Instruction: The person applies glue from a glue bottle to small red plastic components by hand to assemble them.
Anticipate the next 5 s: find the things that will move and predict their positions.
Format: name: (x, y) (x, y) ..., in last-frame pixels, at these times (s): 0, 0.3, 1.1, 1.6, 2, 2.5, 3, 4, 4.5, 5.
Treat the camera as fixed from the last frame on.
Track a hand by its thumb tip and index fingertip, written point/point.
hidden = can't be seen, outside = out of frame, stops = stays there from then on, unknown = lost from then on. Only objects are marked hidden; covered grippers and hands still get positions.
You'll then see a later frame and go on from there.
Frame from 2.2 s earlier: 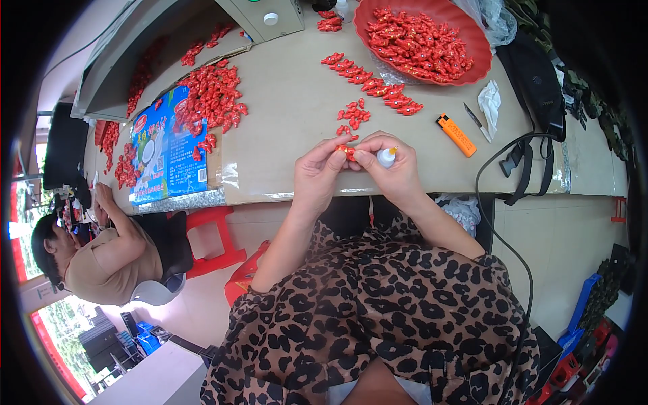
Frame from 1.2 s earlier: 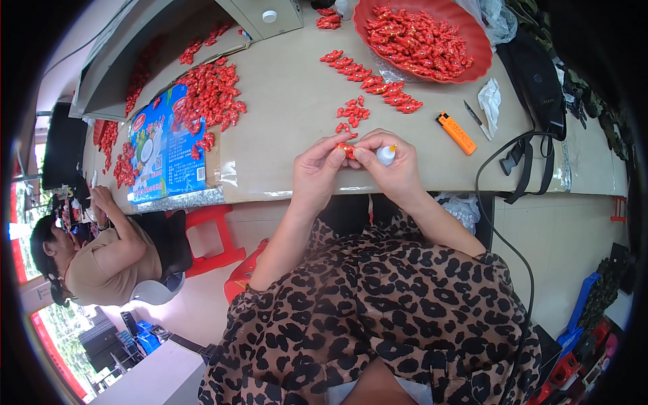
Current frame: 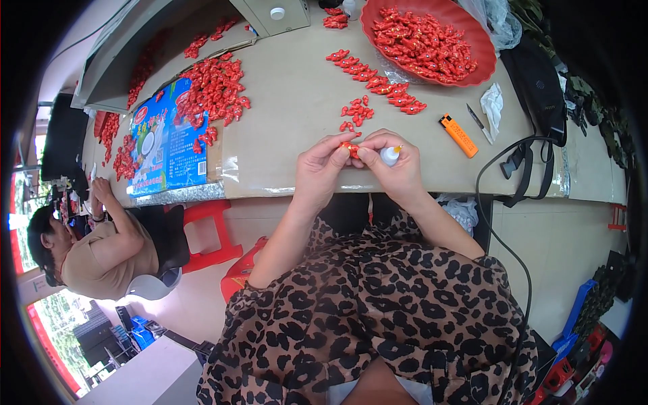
small white glue bottle with yellow nozzle: (390, 155) (390, 155) (395, 156) (397, 156) (397, 154) (398, 156) (394, 154) (442, 165) (437, 164) (436, 164)
left hand: (348, 150)/(355, 137) (348, 151)/(354, 138) (348, 156)/(350, 136) (351, 155)/(352, 134) (351, 154)/(354, 137) (353, 154)/(357, 139) (354, 158)/(354, 142) (439, 53)/(443, 46) (408, 116)/(393, 86) (406, 110)/(406, 97)
right hand: (362, 153)/(362, 153) (363, 153)/(362, 154) (365, 157)/(367, 149) (367, 158)/(368, 149) (369, 155)/(369, 148) (369, 154)/(367, 149) (365, 154)/(366, 148) (417, 157)/(418, 152) (414, 157)/(413, 152) (413, 158)/(414, 155)

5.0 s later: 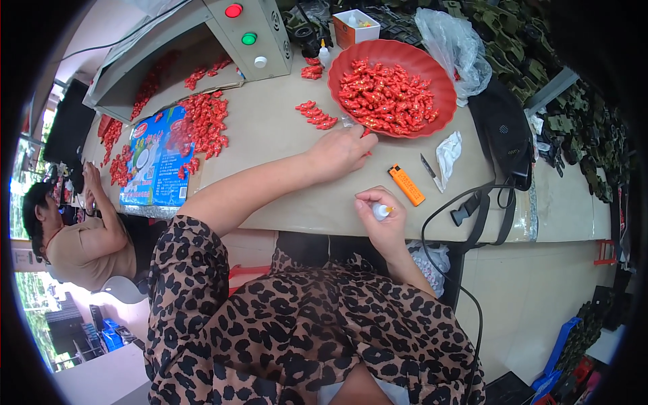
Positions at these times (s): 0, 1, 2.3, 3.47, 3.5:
small white glue bottle with yellow nozzle: (381, 211) (381, 212) (385, 208) (386, 183) (386, 182)
left hand: (363, 159)/(365, 147) (325, 101)/(314, 88) (330, 119)/(331, 106) (229, 68)/(230, 68) (229, 67)/(230, 69)
right hand: (360, 204)/(360, 201) (358, 207)/(359, 202) (365, 204)/(365, 200) (381, 183)/(391, 167) (382, 183)/(391, 167)

